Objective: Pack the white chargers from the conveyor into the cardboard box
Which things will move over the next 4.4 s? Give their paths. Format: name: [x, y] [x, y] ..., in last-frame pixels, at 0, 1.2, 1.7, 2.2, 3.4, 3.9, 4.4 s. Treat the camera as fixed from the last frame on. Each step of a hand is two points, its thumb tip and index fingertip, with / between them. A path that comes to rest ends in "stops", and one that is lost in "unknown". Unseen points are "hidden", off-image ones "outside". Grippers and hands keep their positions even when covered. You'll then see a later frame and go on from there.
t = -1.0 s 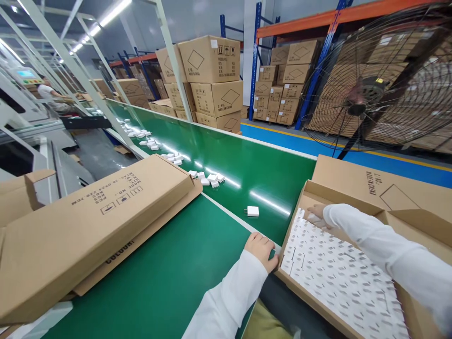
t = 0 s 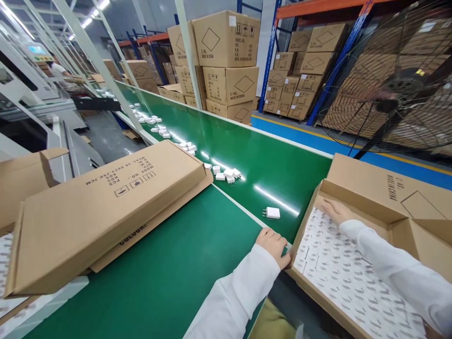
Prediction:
white charger: [273, 213] [307, 236] hidden hidden hidden hidden hidden
stack of three white chargers: hidden [248, 179] [248, 179] [248, 179] [241, 185] [246, 187] [319, 228]

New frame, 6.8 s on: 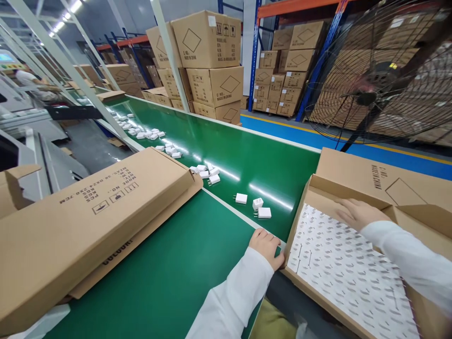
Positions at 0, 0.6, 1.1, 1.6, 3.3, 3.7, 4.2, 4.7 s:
pair of white chargers: [261, 208] [270, 211] [269, 211] [325, 251] hidden [378, 238] [390, 245] hidden
right hand: [331, 210]/[328, 207] [270, 208]/[268, 202] [266, 214]/[267, 208] [312, 227]/[298, 233] unknown

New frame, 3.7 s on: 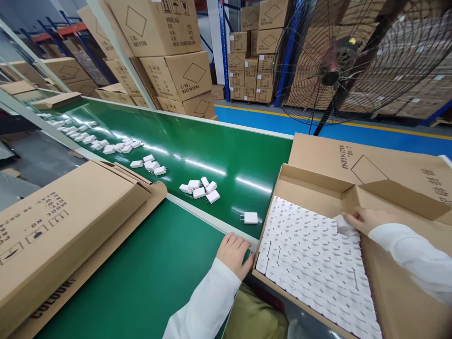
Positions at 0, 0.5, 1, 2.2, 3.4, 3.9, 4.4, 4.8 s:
pair of white chargers: [344, 224] [352, 234] hidden hidden hidden hidden hidden hidden
white charger: [250, 218] [250, 218] hidden [262, 240] hidden hidden hidden hidden
white charger: [213, 196] [213, 196] [213, 196] [267, 222] hidden hidden hidden hidden
stack of white chargers: hidden hidden hidden [219, 194] [219, 194] [235, 202] [238, 197] [245, 190]
white charger: hidden hidden hidden [210, 204] [210, 204] [210, 204] [224, 207] [222, 204]
left hand: [252, 254]/[253, 250] [252, 254]/[253, 250] [253, 257]/[251, 251] [254, 258]/[251, 250] [253, 256]/[251, 251] [241, 242]/[244, 238] [225, 212]/[226, 204] [235, 201]/[238, 195]
right hand: [345, 214]/[357, 224] [275, 213]/[271, 209] [238, 211]/[238, 207] [277, 218]/[264, 225] [276, 186]/[277, 186] [244, 209]/[243, 206] [239, 198]/[245, 193] [246, 198]/[246, 191]

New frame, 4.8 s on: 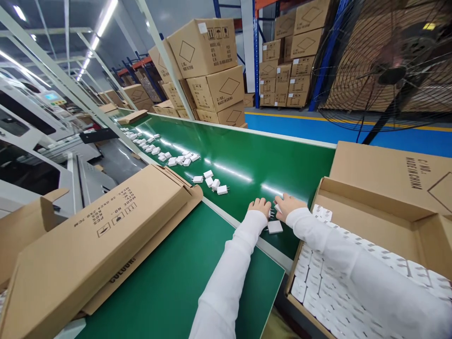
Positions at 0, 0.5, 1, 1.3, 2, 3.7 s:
stack of white chargers: [279, 202] [272, 203] [266, 203] [262, 203] [265, 199] [324, 224]
white charger: [253, 213] [251, 208] [250, 211] [250, 207] [252, 206] [270, 203]
left hand: [265, 212]/[268, 205] [256, 216]/[250, 206] [254, 217]/[249, 207] [254, 214]/[248, 207] [253, 213]/[257, 198] [266, 202]/[272, 202]
right hand: [277, 210]/[278, 202] [273, 228]/[272, 227] [277, 221]/[275, 221] [263, 206]/[262, 199] [265, 197]/[268, 199] [316, 205]/[298, 219]

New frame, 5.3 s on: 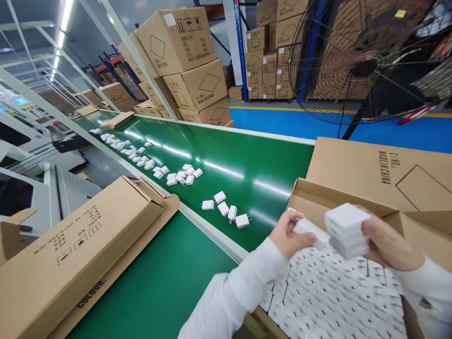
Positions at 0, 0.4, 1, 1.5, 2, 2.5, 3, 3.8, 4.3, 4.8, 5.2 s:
white charger: [242, 220] [242, 220] [242, 220] [250, 237] [281, 257] [293, 287] [344, 270] hidden hidden hidden hidden
white charger: [232, 214] [232, 214] [239, 220] [236, 231] [268, 253] [279, 286] [326, 265] hidden hidden hidden hidden
white charger: [223, 208] [223, 208] [223, 208] [223, 208] [242, 219] [274, 288] [270, 260] hidden hidden hidden hidden
white charger: [208, 204] [208, 204] [208, 204] [208, 204] [208, 204] [208, 204] [208, 204] [208, 204] [245, 230] [189, 275] [199, 315]
white charger: [220, 197] [220, 197] [220, 197] [220, 197] [220, 197] [220, 197] [220, 197] [220, 197] [220, 197] [241, 242] [226, 311]
left hand: [314, 235]/[305, 219] [315, 219]/[314, 217] [242, 222]/[238, 219] [241, 240]/[239, 230] [243, 223]/[251, 215] [278, 297]/[278, 269] [278, 268]/[280, 243] [370, 243]/[364, 237] [241, 236]/[244, 219] [243, 250]/[244, 234] [254, 303]/[266, 283]

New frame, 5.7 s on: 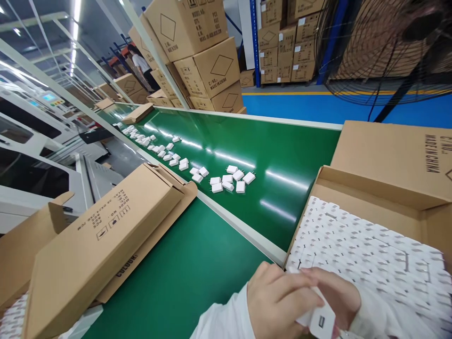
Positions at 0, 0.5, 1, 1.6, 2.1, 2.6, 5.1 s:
white charger: [304, 306] [334, 186] hidden hidden hidden hidden hidden
white charger: [322, 318] [344, 180] hidden hidden hidden hidden hidden
white charger: [249, 177] [249, 177] [249, 177] [249, 181] [243, 177] [254, 227] hidden
white charger: [240, 186] [240, 186] [240, 186] [240, 186] [241, 189] [226, 225] hidden
white charger: [228, 186] [228, 186] [228, 186] [233, 192] [240, 195] hidden hidden
left hand: [315, 314]/[321, 296] [284, 259]/[288, 234] [250, 208]/[254, 203] [239, 191]/[242, 191] [246, 204]/[248, 197] [265, 243]/[265, 226] [263, 220]/[265, 208]

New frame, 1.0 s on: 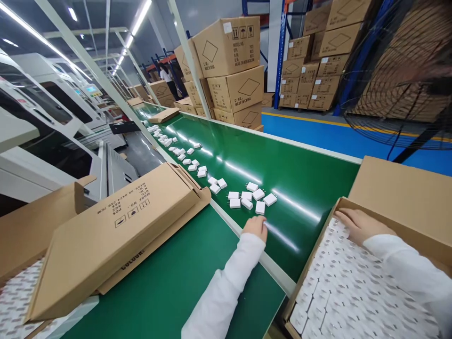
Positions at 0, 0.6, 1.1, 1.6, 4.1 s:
white charger: [270, 200] [272, 201] [269, 197] [310, 252] hidden
white charger: [260, 207] [260, 207] [271, 211] [297, 246] hidden
white charger: [246, 203] [253, 209] [261, 215] [286, 257] hidden
left hand: [262, 226]/[266, 221] [250, 206]/[254, 206] [257, 221]/[259, 214] [284, 267]/[288, 248] [272, 241]/[275, 229]
right hand: [340, 210]/[338, 211] [273, 206]/[273, 200] [267, 210]/[265, 213] [301, 271]/[290, 247] [340, 216]/[345, 221]

